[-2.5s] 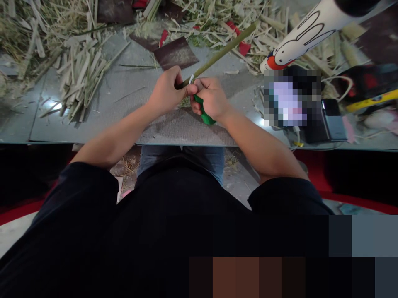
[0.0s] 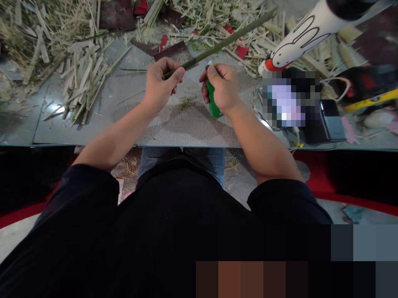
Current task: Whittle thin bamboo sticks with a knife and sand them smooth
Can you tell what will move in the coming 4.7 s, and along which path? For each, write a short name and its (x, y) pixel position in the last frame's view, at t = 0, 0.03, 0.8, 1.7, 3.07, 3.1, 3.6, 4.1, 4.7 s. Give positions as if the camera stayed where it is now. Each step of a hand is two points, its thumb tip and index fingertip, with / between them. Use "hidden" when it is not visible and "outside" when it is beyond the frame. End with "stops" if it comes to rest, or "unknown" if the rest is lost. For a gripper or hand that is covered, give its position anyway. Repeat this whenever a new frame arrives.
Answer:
flat bamboo stick: (215, 48) (215, 44) (182, 65) (186, 75) (189, 74) (189, 75) (189, 84) (166, 122) (190, 96)
green utility knife: (211, 91) (211, 91) (216, 81) (218, 80) (208, 99) (206, 100) (219, 84) (241, 67) (248, 62)
left hand: (189, 63)/(176, 75) (187, 61)/(174, 73) (169, 39)/(162, 65) (179, 61)/(173, 68) (195, 74)/(191, 82) (197, 77)/(190, 84) (192, 86)/(184, 87) (170, 124)/(170, 125) (191, 98)/(190, 101)
right hand: (203, 65)/(201, 82) (202, 66)/(201, 83) (197, 78)/(207, 81) (194, 77)/(200, 85) (189, 79)/(199, 94) (188, 80)/(198, 95) (219, 55)/(212, 77) (257, 29)/(242, 52) (263, 13)/(240, 52)

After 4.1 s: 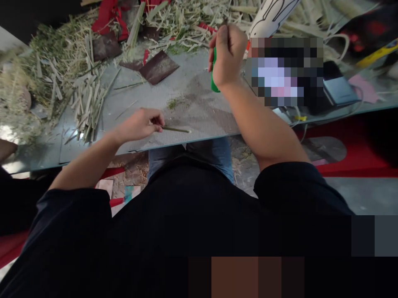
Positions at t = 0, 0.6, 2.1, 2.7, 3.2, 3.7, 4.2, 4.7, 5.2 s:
flat bamboo stick: (157, 126) (179, 98) (173, 91) (171, 90) stops
green utility knife: (216, 60) (219, 54) (189, 107) (185, 105) (192, 91) (188, 104) (186, 107) (186, 102) (197, 82)
left hand: (161, 127)/(161, 127) (180, 99)/(179, 102) (189, 102)/(173, 97) (183, 97)/(166, 99) (184, 98)/(166, 95) unknown
right hand: (220, 23)/(211, 47) (216, 10)/(209, 47) (166, 93)/(181, 109) (165, 83)/(181, 102) (179, 68)/(184, 84) (169, 80)/(182, 101) (164, 90)/(182, 105) (167, 82)/(181, 100) (194, 41)/(189, 78)

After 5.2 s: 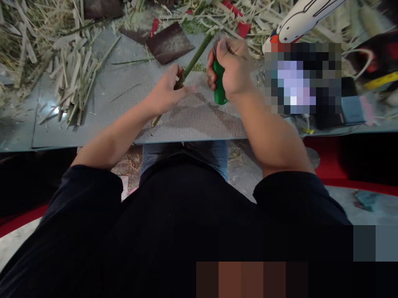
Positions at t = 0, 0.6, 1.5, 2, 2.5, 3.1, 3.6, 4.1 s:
green utility knife: (218, 73) (204, 93) (203, 102) (204, 95) (216, 79) (222, 69) (223, 69) (214, 72)
left hand: (199, 89)/(181, 83) (187, 92)/(184, 80) (193, 94)/(179, 85) (193, 84)/(176, 83) (191, 82)/(176, 79) (188, 78)/(175, 83) (195, 71)/(181, 80) (181, 63)/(170, 72)
right hand: (229, 16)/(209, 65) (194, 52)/(193, 92) (184, 74)/(192, 99) (186, 63)/(193, 93) (221, 20)/(209, 65) (211, 38)/(212, 64) (205, 52)/(209, 65) (198, 48)/(204, 66)

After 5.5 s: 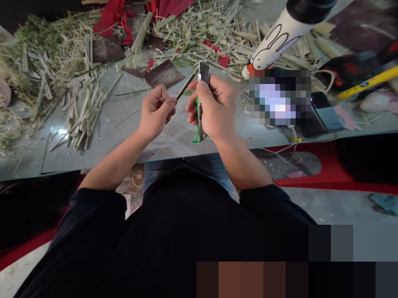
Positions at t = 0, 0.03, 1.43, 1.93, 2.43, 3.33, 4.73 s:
flat bamboo stick: (177, 99) (177, 99) (182, 109) (185, 111) (172, 95) (184, 110) (186, 111)
green utility knife: (201, 102) (202, 102) hidden (214, 111) (209, 115) (203, 110) (204, 107)
left hand: (181, 92)/(165, 104) (181, 92)/(164, 105) (182, 110)/(171, 118) (196, 108)/(180, 120) (177, 85)/(172, 104) (188, 111)/(183, 118) (190, 111)/(185, 120)

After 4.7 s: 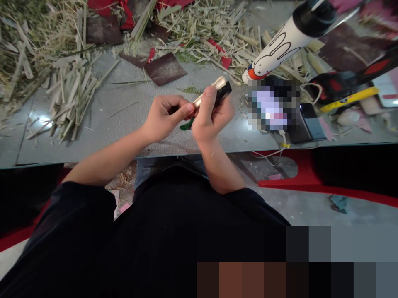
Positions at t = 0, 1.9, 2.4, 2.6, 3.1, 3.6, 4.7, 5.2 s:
flat bamboo stick: (190, 108) (169, 92) (144, 84) (138, 83) (137, 76) (139, 66) (146, 72) (145, 68)
green utility knife: (208, 105) (201, 152) (206, 170) (223, 167) (253, 50) (184, 115) (189, 109) (191, 106)
long thin bamboo sliver: hidden (175, 134) (180, 152) (190, 143) hidden hidden hidden hidden
left hand: (197, 107)/(187, 117) (175, 78)/(175, 91) (141, 67)/(141, 71) (131, 66)/(132, 68) (128, 57)/(128, 62) (130, 51)/(135, 54) (132, 52)/(136, 65) (134, 49)/(137, 64)
right hand: (204, 87)/(195, 100) (187, 155)/(191, 154) (192, 176)/(200, 177) (179, 145)/(189, 144) (214, 53)/(227, 62) (166, 121)/(172, 121) (167, 114)/(178, 119) (166, 112)/(184, 115)

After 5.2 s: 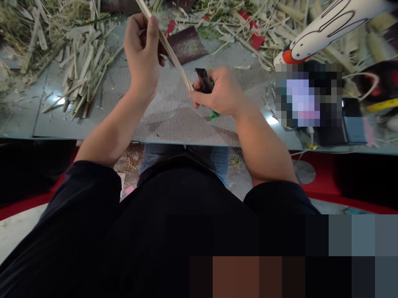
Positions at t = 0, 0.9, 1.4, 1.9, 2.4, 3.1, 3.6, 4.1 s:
flat bamboo stick: (162, 38) (172, 42) (204, 29) outside outside (175, 26) (178, 44) (179, 56)
green utility knife: (208, 89) (216, 77) (243, 59) (277, 47) (243, 62) (236, 68) (242, 66) (238, 73)
short thin bamboo fiber: hidden (183, 63) (178, 45) hidden hidden hidden hidden hidden
left hand: (151, 15)/(153, 34) (184, 79)/(181, 83) (178, 78)/(176, 80) (91, 67)/(91, 71) (150, 65)/(146, 64) (202, 16)/(186, 42) (201, 31)/(192, 52) (200, 43)/(191, 59)
right hand: (180, 95)/(199, 99) (193, 69)/(204, 79) (221, 42)/(225, 55) (251, 38)/(253, 42) (230, 23)/(227, 57) (203, 51)/(215, 67) (223, 44)/(228, 50) (224, 44)/(227, 55)

